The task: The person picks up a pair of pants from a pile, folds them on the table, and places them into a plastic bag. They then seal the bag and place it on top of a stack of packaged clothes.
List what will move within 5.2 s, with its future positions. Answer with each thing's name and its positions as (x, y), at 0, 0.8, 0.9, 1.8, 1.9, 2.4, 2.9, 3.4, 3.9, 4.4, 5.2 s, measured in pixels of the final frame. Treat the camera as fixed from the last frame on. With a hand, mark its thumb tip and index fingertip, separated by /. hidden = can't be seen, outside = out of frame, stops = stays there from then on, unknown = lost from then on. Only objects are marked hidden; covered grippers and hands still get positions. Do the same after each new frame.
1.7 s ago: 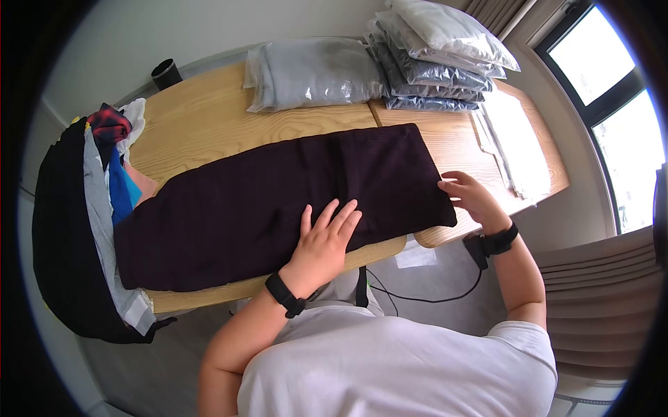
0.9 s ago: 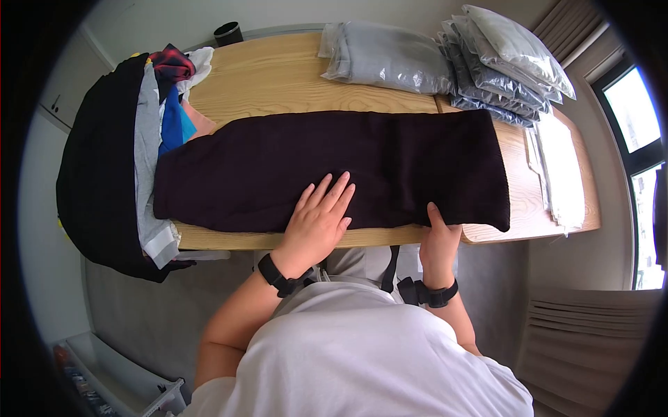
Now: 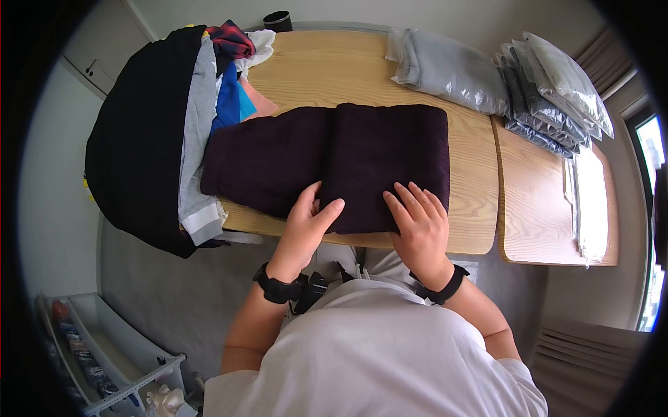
dark purple ribbed pants: (344, 167) (334, 168) (332, 167) (334, 166) (334, 166) (329, 167) (323, 170) (350, 162) (378, 162) (384, 161) (371, 158)
left hand: (331, 196)/(331, 185) (321, 204)/(305, 178) (318, 204)/(300, 176) (314, 207)/(314, 179) (315, 209)/(314, 181) (243, 196)/(230, 178) (214, 171)/(218, 167) (288, 169)/(262, 145) (334, 184)/(334, 148) (375, 203)/(383, 181) (306, 256)/(303, 250)
right hand: (404, 221)/(394, 190) (424, 215)/(410, 184) (423, 211)/(409, 183) (401, 225)/(404, 182) (382, 234)/(386, 184) (340, 233)/(344, 184) (371, 215)/(370, 178) (401, 198)/(406, 181) (426, 196)/(431, 182) (424, 199)/(435, 179) (342, 222)/(337, 172)

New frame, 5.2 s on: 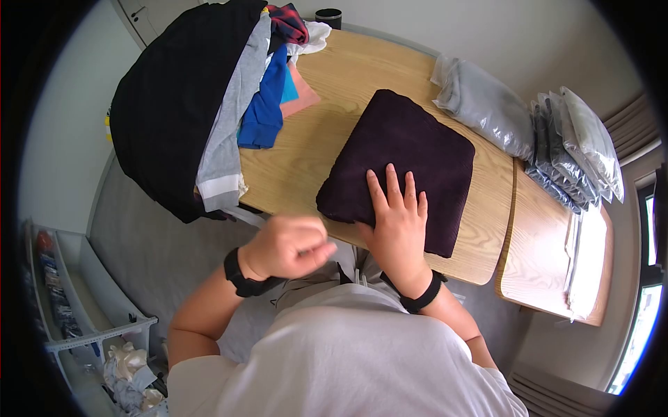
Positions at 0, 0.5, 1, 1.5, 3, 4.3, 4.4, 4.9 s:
clear plastic zip bag: (589, 261) (589, 261) (589, 261) (589, 261) (589, 261) (592, 265) (593, 265) (622, 255)
left hand: (324, 246)/(322, 240) (367, 169)/(370, 163) (359, 203)/(386, 189) (366, 203)/(386, 162) (358, 158)/(370, 118) (298, 197)/(292, 167) (298, 197)/(291, 167) (309, 197)/(303, 156)
right hand: (362, 223)/(371, 174) (351, 227)/(377, 174) (510, 246)/(530, 236) (391, 191)/(398, 157) (491, 245)/(493, 220) (582, 285)/(580, 282) (583, 282)/(582, 282) (615, 280)/(613, 276)

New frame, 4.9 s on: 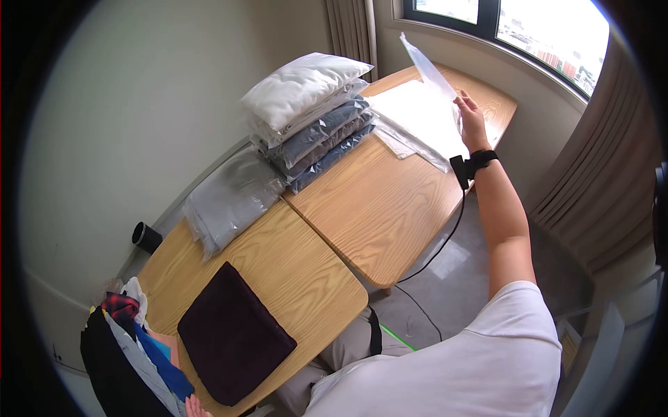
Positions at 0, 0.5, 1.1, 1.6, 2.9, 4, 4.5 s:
dark purple ribbed pants: (234, 334) (234, 334) (234, 334) (234, 334) (340, 257) (308, 347) (299, 349)
clear plastic zip bag: (433, 78) (205, 298) (216, 349) (219, 343) (207, 359) (201, 347) (196, 347)
left hand: (207, 411)/(187, 397) (212, 398)/(186, 364) (210, 388)/(195, 372) (211, 386)/(199, 370) (256, 405)/(243, 397) (236, 381)/(211, 358) (233, 385)/(219, 359)
right hand: (457, 98)/(452, 99) (220, 322)/(232, 327) (219, 357)/(214, 353) (263, 292)/(256, 309) (383, 258)/(378, 253) (329, 341)/(314, 324) (277, 316)/(275, 310)

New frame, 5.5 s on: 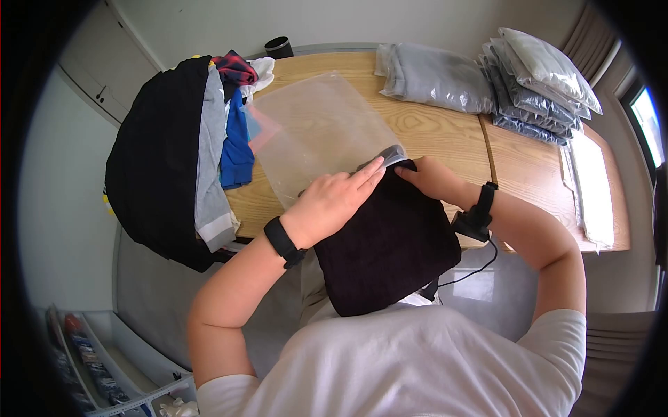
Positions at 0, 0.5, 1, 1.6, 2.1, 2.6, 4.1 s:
dark purple ribbed pants: (384, 238) (382, 238) (368, 225) (355, 206) (349, 210) (336, 213) (340, 201)
clear plastic zip bag: (322, 141) (319, 141) (331, 140) (310, 132) (302, 140) (285, 134) (308, 138)
left hand: (348, 194)/(378, 169) (356, 197)/(389, 170) (289, 218)/(290, 192) (285, 221)/(284, 209) (315, 267)/(312, 240) (308, 190)/(326, 165) (267, 209)/(272, 221)
right hand: (396, 171)/(413, 181) (388, 176)/(402, 184) (421, 223)/(406, 201) (404, 192)/(392, 181) (387, 194)/(376, 185) (367, 189)/(359, 178) (384, 182)/(384, 175)

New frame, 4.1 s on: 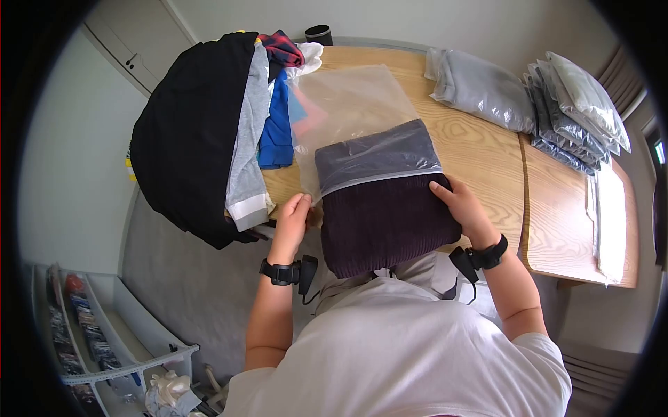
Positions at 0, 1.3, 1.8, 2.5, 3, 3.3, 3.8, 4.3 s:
dark purple ribbed pants: (384, 198) (370, 188) (367, 174) (362, 171) (359, 157) (358, 155) (363, 151) (354, 150)
clear plastic zip bag: (360, 130) (348, 130) (342, 124) (341, 122) (330, 117) stops
left hand: (308, 196)/(312, 208) (386, 225)/(377, 199) (368, 232)/(364, 214) (304, 194)/(306, 186) (306, 203)/(309, 195) (310, 210)/(313, 191) (379, 205)/(385, 169) (362, 204)/(370, 170)
right hand: (431, 186)/(430, 178) (402, 229)/(375, 209) (412, 207)/(382, 183) (367, 218)/(332, 207) (363, 198)/(331, 179) (367, 196)/(345, 169) (407, 137)/(404, 133) (403, 139)/(402, 143)

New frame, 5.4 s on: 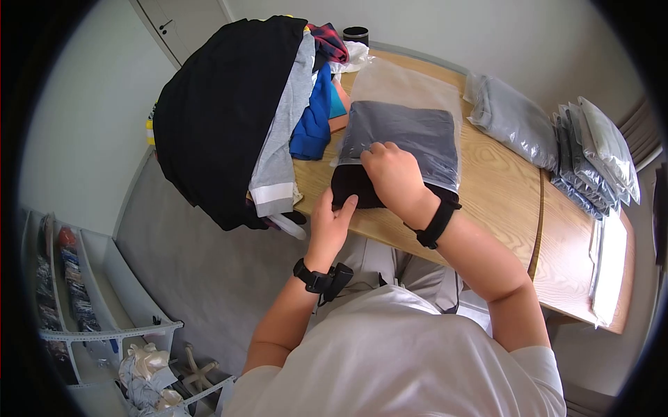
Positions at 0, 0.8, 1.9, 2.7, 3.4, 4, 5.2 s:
dark purple ribbed pants: (399, 156) (403, 152) (405, 140) (404, 136) (401, 125) (401, 109) (417, 152)
clear plastic zip bag: (402, 120) (399, 123) (394, 118) (392, 111) (389, 117) (390, 109) (421, 144)
left hand: (353, 198)/(345, 188) (328, 174)/(333, 172) (361, 180)/(361, 195) (410, 215)/(401, 183) (407, 219)/(393, 193) (410, 218)/(395, 187) (364, 194)/(355, 198)
right hand: (376, 172)/(373, 166) (396, 221)/(384, 198) (399, 186)/(394, 144) (400, 176)/(401, 140) (392, 161)/(382, 126) (391, 137)/(401, 107) (443, 182)/(466, 171)

